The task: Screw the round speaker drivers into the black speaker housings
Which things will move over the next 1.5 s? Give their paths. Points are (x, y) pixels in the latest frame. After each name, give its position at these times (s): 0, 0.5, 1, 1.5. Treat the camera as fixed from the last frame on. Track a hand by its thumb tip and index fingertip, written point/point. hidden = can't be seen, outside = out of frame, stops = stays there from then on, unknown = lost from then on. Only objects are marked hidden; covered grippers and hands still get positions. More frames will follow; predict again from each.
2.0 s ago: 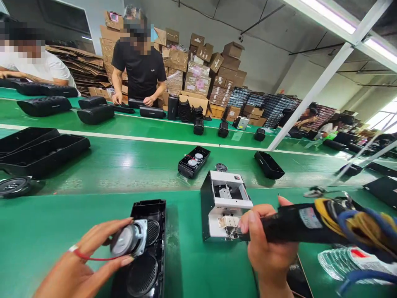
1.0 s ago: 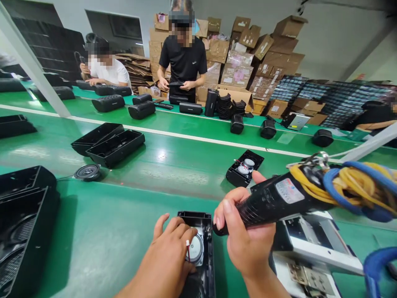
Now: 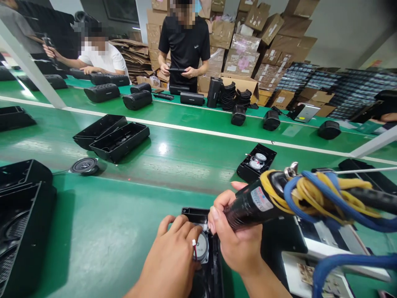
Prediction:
black electric screwdriver: (251, 205) (224, 205) hidden hidden
round silver speaker driver: (199, 246) (194, 236) (226, 289) (236, 284)
left hand: (192, 262)/(203, 238) (184, 246)/(197, 232) outside/(232, 277) outside/(240, 265)
right hand: (213, 209)/(223, 199) (200, 208)/(212, 200) unknown

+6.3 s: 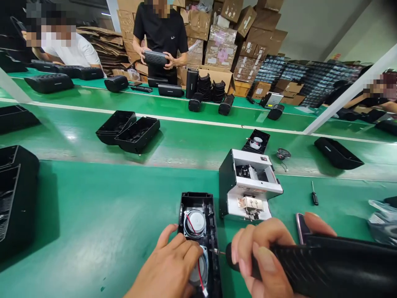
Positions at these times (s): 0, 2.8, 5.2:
black electric screwdriver: (323, 265) (304, 277) outside
black speaker housing: (200, 244) (200, 244) (200, 234)
round silver speaker driver: (197, 267) (203, 243) (196, 245)
left hand: (177, 286)/(200, 265) (186, 259)/(199, 249) (215, 232)/(212, 232)
right hand: (264, 238)/(309, 214) (257, 257)/(256, 271) (319, 213)/(375, 209)

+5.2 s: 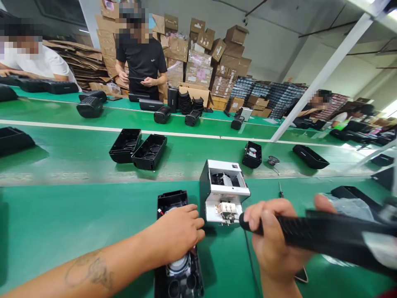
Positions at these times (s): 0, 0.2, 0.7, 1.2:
black electric screwdriver: (323, 233) (291, 205) (264, 238) (224, 217)
black speaker housing: (177, 247) (142, 246) (170, 271) (169, 270)
round silver speaker driver: hidden (120, 253) (163, 297) (163, 292)
round silver speaker driver: (177, 262) (157, 247) (170, 250) (169, 251)
left hand: (197, 244)/(193, 245) (159, 223)/(156, 231) (156, 243)/(157, 221) (153, 248)/(157, 223)
right hand: (268, 210)/(299, 201) (242, 199)/(266, 184) (231, 219)/(271, 197) (193, 214)/(214, 192)

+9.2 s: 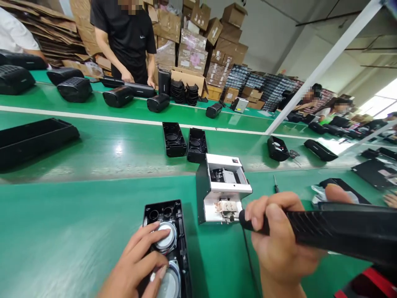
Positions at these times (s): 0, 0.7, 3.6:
black electric screwdriver: (323, 229) hidden (251, 273)
round silver speaker driver: (166, 282) (169, 285) (172, 270)
round silver speaker driver: (165, 237) (167, 234) (168, 226)
left hand: (159, 262)/(166, 269) (158, 272)/(166, 276) (152, 250)/(164, 237)

